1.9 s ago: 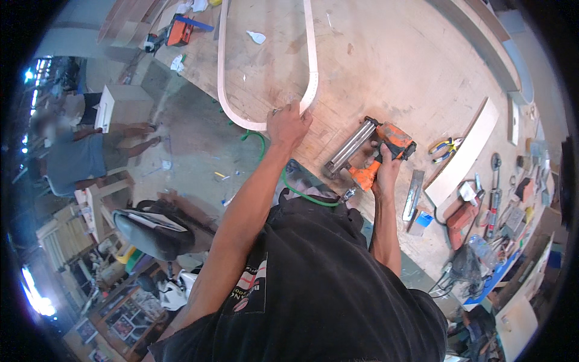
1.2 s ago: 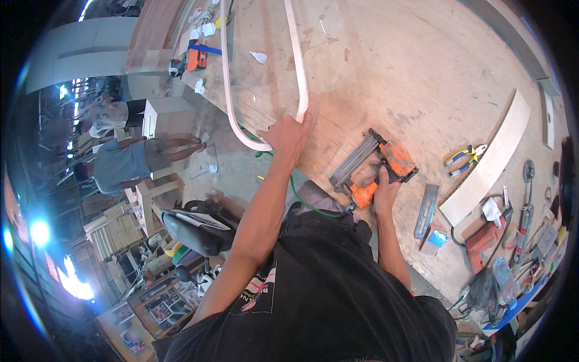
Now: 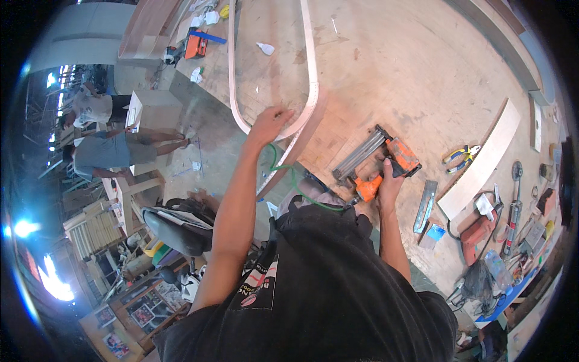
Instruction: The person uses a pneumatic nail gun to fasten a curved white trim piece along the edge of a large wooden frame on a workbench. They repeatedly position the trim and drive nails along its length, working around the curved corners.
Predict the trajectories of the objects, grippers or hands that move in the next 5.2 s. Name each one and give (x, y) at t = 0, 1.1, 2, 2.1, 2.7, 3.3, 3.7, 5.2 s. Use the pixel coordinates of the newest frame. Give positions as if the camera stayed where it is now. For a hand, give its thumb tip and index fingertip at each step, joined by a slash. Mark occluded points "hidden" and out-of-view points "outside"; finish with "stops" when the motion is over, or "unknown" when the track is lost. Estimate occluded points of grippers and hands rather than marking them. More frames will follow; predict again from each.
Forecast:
orange pneumatic nail gun: (380, 161) (328, 228) (370, 269) (358, 267) (346, 256) (386, 246) (377, 195) (348, 125)
pale oval wooden frame: (271, 36) (260, 43) (261, 44) (265, 44) (268, 46) (263, 37) (267, 36) (263, 53)
flexible notched wooden trim strip: (291, 154) (291, 154) (291, 165) (288, 165) (275, 162) (309, 129) (323, 119) (264, 181)
left hand: (294, 113)/(285, 117) (275, 122)/(275, 120) (309, 138)/(300, 104) (306, 139)/(299, 106) (300, 134)/(295, 103) (309, 137)/(305, 116) (326, 108)/(317, 106) (311, 128)/(304, 123)
right hand: (386, 160)/(387, 155) (338, 228)/(336, 220) (381, 271)/(380, 268) (369, 268)/(367, 266) (353, 254)/(363, 255) (383, 246)/(403, 243) (370, 195)/(385, 179) (340, 130)/(356, 100)

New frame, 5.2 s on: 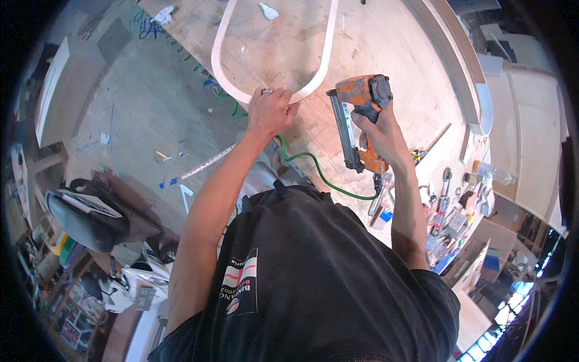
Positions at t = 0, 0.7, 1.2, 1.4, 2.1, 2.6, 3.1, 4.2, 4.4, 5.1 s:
orange pneumatic nail gun: (360, 113) (347, 101) (345, 100) (353, 99) (344, 103) (343, 104) (366, 132) (356, 146) stops
pale oval wooden frame: (280, 14) (276, 19) (275, 20) (275, 19) (276, 19) (276, 22) (281, 5) outside stops
left hand: (298, 105)/(289, 98) (301, 105)/(294, 99) (300, 105)/(294, 99) (301, 105)/(294, 101) (302, 105)/(295, 98) (302, 105)/(296, 99) (298, 106)/(289, 99) (313, 87)/(304, 81) (320, 87)/(314, 78) (329, 79)/(316, 74)
right hand: (356, 115)/(371, 95) (340, 105)/(356, 78) (338, 104)/(355, 78) (343, 102)/(360, 79) (336, 106)/(353, 85) (336, 107)/(352, 82) (362, 127)/(375, 113) (371, 141)/(364, 134) stops

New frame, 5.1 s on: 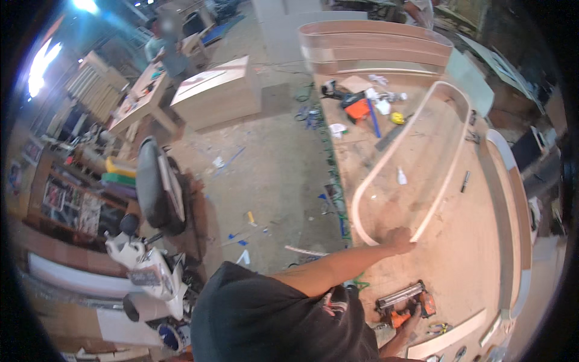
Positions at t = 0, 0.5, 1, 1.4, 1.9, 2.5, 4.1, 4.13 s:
flexible notched wooden trim strip: (312, 252) (308, 252) (303, 252) (300, 252) (308, 254) (319, 257) hidden hidden
left hand: (413, 245)/(406, 238) (415, 236)/(409, 229) (412, 237)/(406, 228) (415, 239)/(408, 232) (408, 248)/(400, 229) (392, 260)/(385, 254) (394, 249)/(392, 239) (396, 249)/(393, 239)

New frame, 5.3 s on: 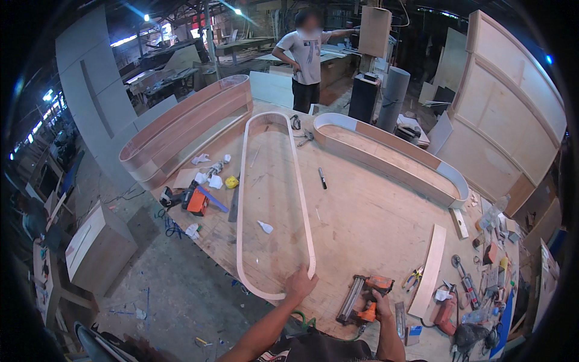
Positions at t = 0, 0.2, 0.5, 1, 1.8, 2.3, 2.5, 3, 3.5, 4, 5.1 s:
left hand: (316, 275)/(306, 272) (315, 276)/(306, 272) (314, 277)/(307, 276) (315, 277)/(308, 277) (314, 276)/(308, 276) (320, 273)/(304, 268) (315, 282)/(302, 273) (306, 290)/(296, 291) (309, 289)/(297, 294) (308, 290)/(296, 290) (307, 295)/(296, 292)

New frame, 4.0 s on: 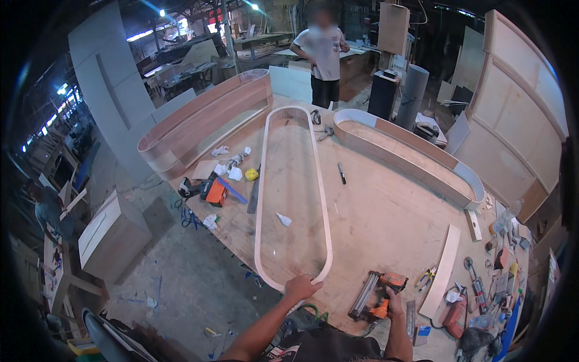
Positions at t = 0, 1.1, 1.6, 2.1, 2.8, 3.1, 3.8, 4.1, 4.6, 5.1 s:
left hand: (322, 284)/(310, 283) (321, 289)/(310, 285) (321, 288)/(303, 289) (320, 288)/(302, 289) (321, 287)/(304, 288) (323, 286)/(306, 287) (323, 285)/(306, 285) (325, 286)/(307, 286) (321, 287)/(303, 288) (314, 295)/(299, 290)
right hand: (387, 289)/(386, 283) (389, 288)/(388, 284) (388, 288)/(387, 284) (387, 288)/(386, 284) (387, 290)/(390, 294) (413, 258)/(407, 256) (428, 154)/(422, 141) (468, 183)/(492, 170) (468, 204)/(485, 191) (353, 298)/(356, 287)

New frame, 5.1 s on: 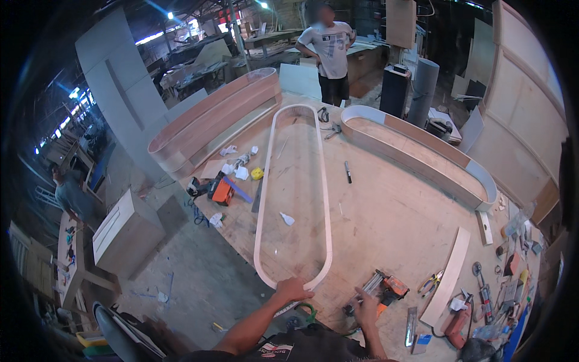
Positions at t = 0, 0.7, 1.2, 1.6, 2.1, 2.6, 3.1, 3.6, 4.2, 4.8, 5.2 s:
pale oval wooden frame: (295, 192) (294, 190) (293, 190) (300, 192) (291, 205) (290, 206) (293, 206) (291, 201) (291, 197) stops
flexible notched wooden trim strip: (286, 309) (285, 306) (282, 306) (282, 304) (299, 292) (299, 291) (297, 292) (247, 324) (268, 318) (268, 319) (257, 320)
left hand: (314, 295)/(301, 289) (307, 297)/(299, 288) (306, 294)/(299, 285) (303, 298)/(297, 278) (297, 298)/(292, 284) (295, 298)/(291, 285) (295, 300)/(291, 285) (319, 285)/(313, 278) (329, 277)/(320, 275) (329, 275)/(324, 267) (323, 278)/(321, 272)
right hand: (354, 300)/(357, 289) (317, 283)/(314, 278) (317, 281)/(314, 277) (325, 275)/(319, 273) (320, 276)/(314, 273) (330, 271)/(323, 257) (321, 277)/(314, 273) (328, 274)/(320, 272) (406, 284)/(407, 285) (379, 284)/(382, 281) (382, 291)/(389, 285)

